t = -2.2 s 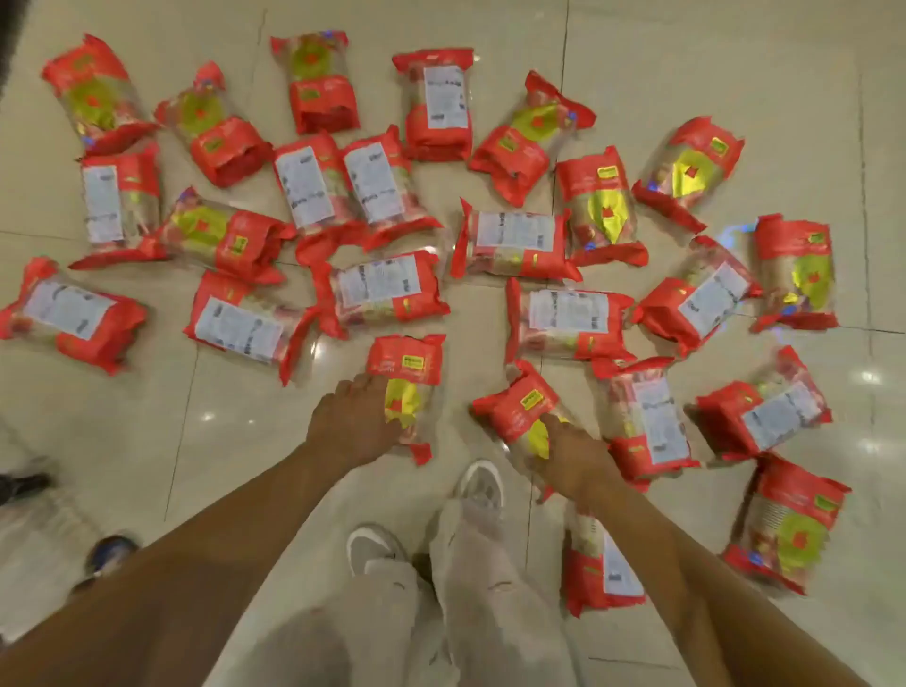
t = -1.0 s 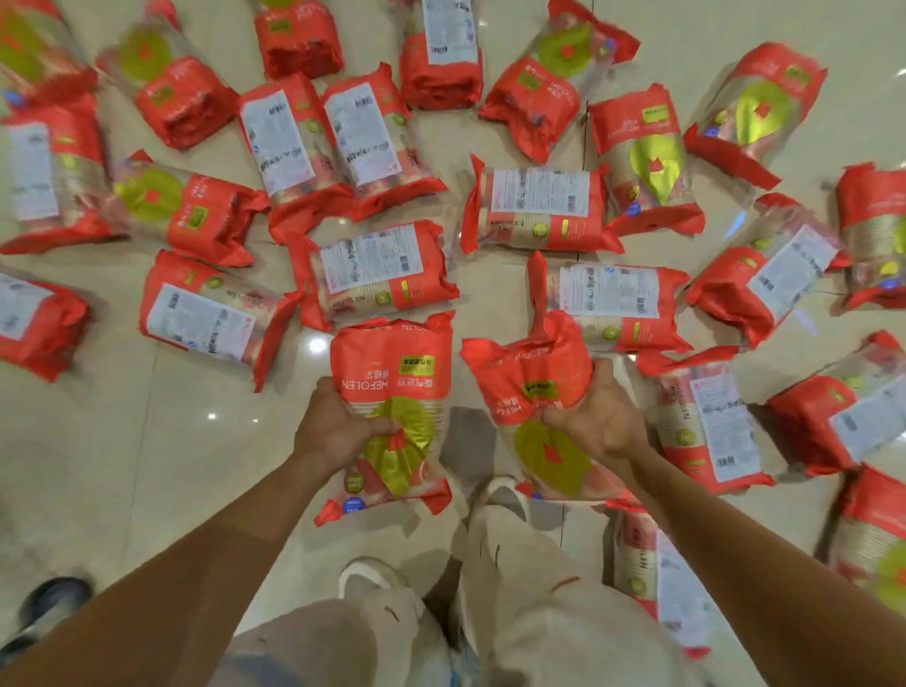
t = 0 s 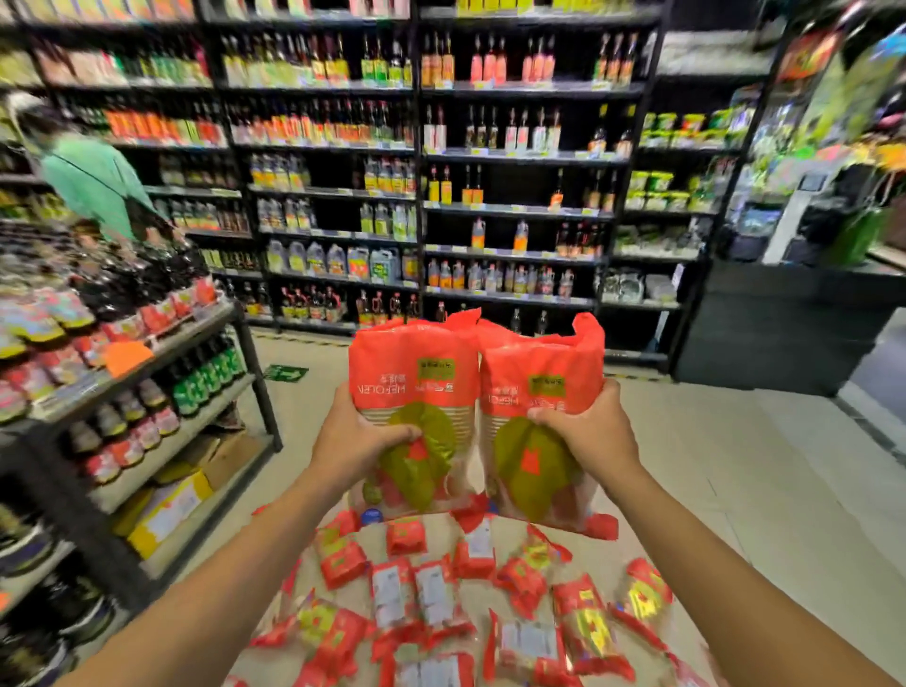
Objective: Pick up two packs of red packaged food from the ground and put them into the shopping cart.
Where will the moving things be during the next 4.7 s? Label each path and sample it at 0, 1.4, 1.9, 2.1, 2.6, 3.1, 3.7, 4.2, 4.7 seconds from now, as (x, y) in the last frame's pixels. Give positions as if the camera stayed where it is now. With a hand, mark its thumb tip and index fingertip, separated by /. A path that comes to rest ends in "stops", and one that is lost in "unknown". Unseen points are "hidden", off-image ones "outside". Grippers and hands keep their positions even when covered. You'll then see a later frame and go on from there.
red pack with gold emblem: (413, 418) hidden hidden hidden hidden hidden outside outside outside
red pack with gold emblem: (541, 422) outside hidden hidden hidden outside outside outside outside
right hand: (528, 411)/(578, 385) outside unknown

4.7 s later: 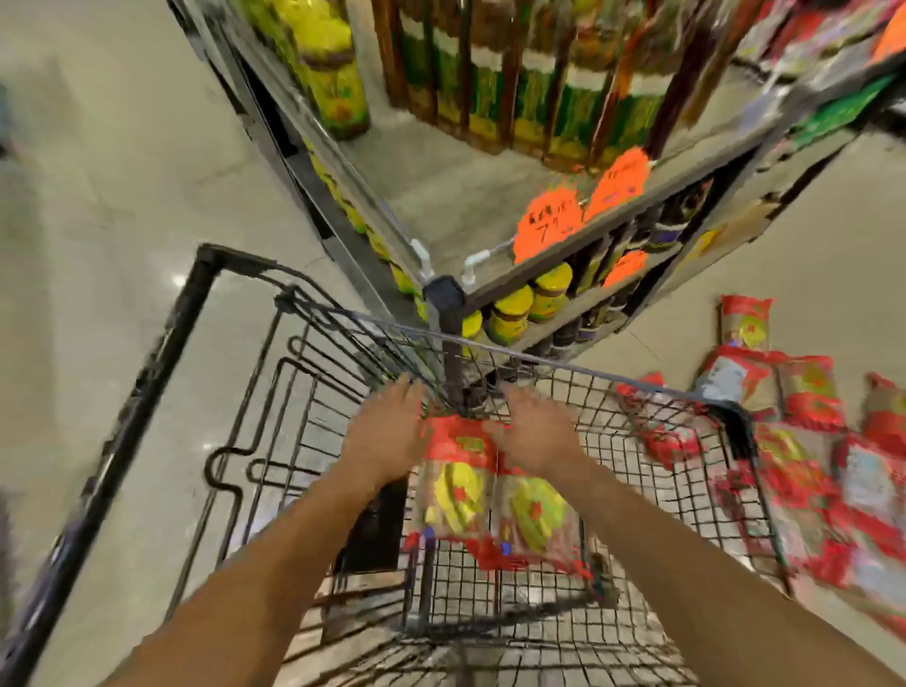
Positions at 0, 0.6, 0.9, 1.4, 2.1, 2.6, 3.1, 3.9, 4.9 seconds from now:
left hand: (433, 413)/(412, 383) (257, 70)/outside outside unknown
right hand: (484, 419)/(503, 380) (437, 125)/outside (430, 57)/outside unknown

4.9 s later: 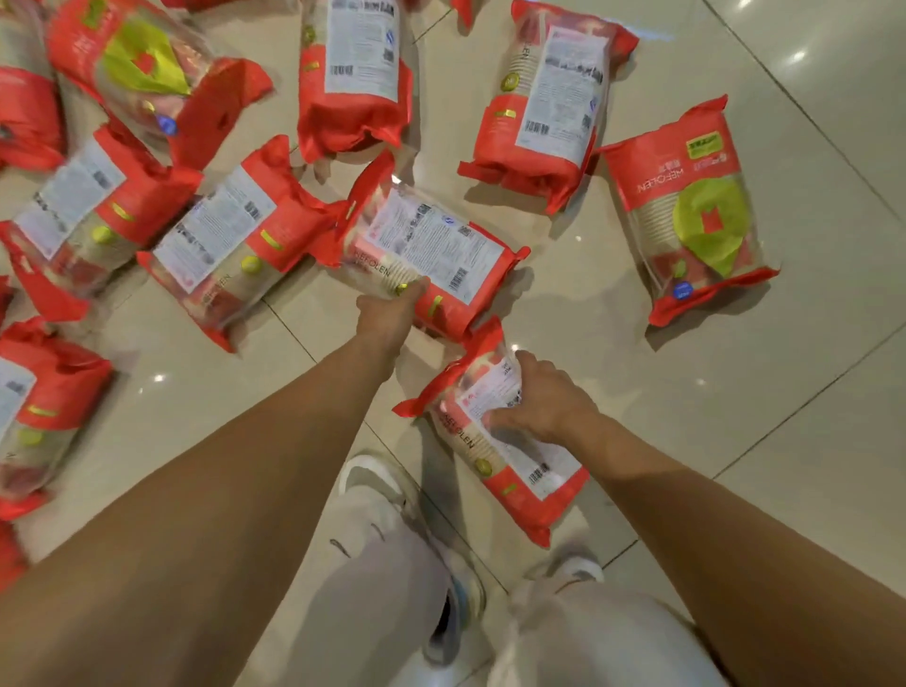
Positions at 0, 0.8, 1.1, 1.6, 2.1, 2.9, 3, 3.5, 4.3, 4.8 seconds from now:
red pack with white label: (422, 255) (416, 246) outside hidden hidden hidden hidden hidden hidden hidden
red pack with white label: (503, 432) (553, 444) (744, 358) hidden hidden hidden hidden hidden hidden hidden
left hand: (425, 275)/(372, 298) (434, 258)/(408, 259) (217, 46)/(175, 26) unknown
right hand: (480, 421)/(512, 356) (535, 434)/(565, 381) (741, 311)/(801, 209) unknown

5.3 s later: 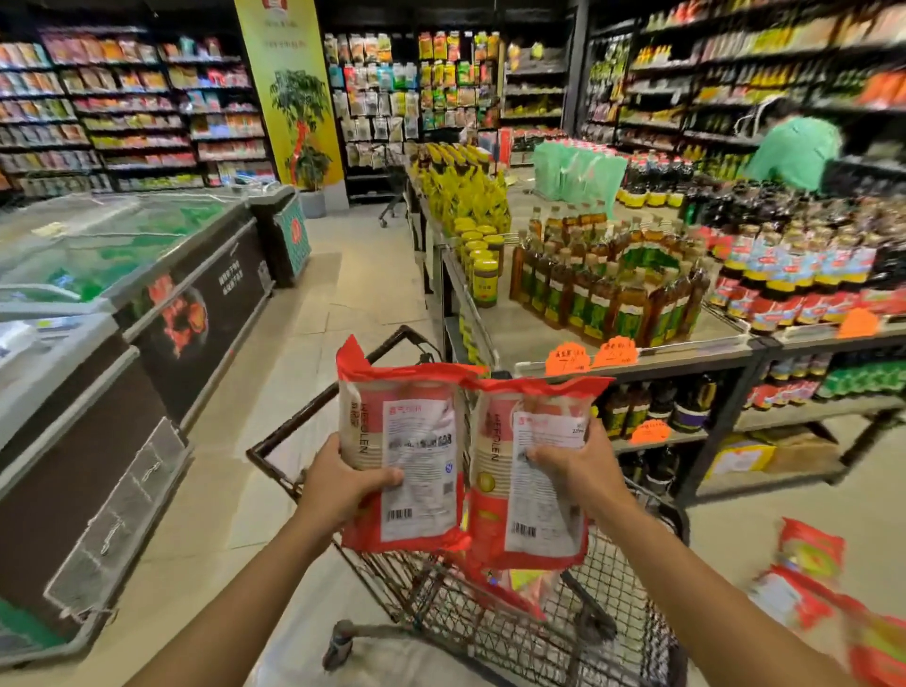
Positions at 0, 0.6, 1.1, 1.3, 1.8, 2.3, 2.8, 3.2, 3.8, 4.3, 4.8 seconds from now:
red pack with white label: (406, 456) (471, 431) (483, 467) (478, 486) (480, 506) (480, 506) (477, 445) (477, 445) hidden hidden hidden
red pack with white label: (531, 472) (565, 482) (588, 517) (590, 546) (597, 584) (595, 574) (590, 551) (590, 551) (590, 551) (590, 551) hidden
left hand: (406, 480)/(373, 445) (466, 454)/(460, 428) (479, 477)/(467, 461) (478, 491)/(460, 481) (479, 506)/(462, 503) (467, 508)/(462, 494) (489, 415)/(488, 388) (496, 308)/(494, 274) (604, 353)/(620, 316) (781, 631)/(903, 579) outside
right hand: (524, 456)/(558, 427) (575, 476)/(608, 467) (589, 513)/(613, 509) (587, 535)/(612, 538) (589, 558)/(613, 578) (591, 558)/(622, 559) (524, 423)/(543, 411) (511, 314)/(537, 291) (626, 359)/(684, 338) outside unknown

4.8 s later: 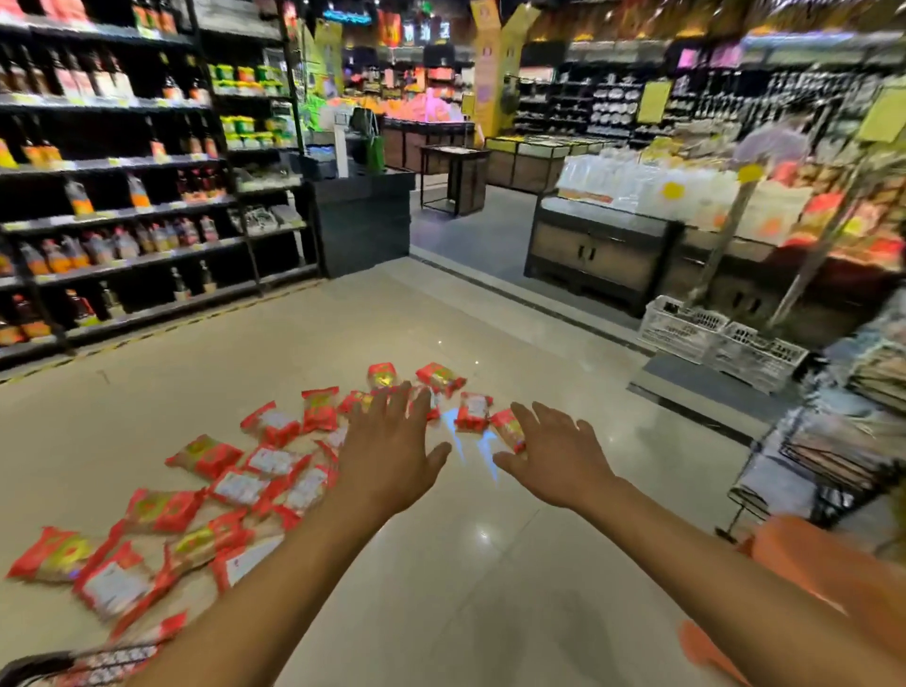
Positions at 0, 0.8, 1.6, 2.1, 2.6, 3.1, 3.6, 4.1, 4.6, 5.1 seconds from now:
red pack with white label: (474, 412) (474, 412) (474, 412) (474, 412) (474, 412) (474, 412) (474, 409) (471, 420) (474, 333) (482, 210)
red pack with gold emblem: (510, 428) (510, 428) (510, 428) (510, 428) (510, 428) (510, 428) (512, 425) (514, 438) (512, 341) (519, 213)
left hand: (446, 452)/(418, 406) (567, 352)/(553, 314) (511, 286)/(502, 267) (498, 268)/(490, 256) (487, 285)/(482, 276) (477, 343)/(472, 340) (477, 397)/(468, 395) (476, 408)/(472, 408) (479, 323)/(472, 322) (483, 207)/(478, 198)
right hand: (494, 450)/(513, 398) (588, 358)/(601, 335) (534, 293)/(546, 280) (519, 271)/(529, 264) (509, 287)/(518, 284) (508, 344)/(518, 342) (507, 406)/(515, 402) (506, 415)/(514, 420) (511, 323)/(524, 324) (516, 201)/(532, 200)

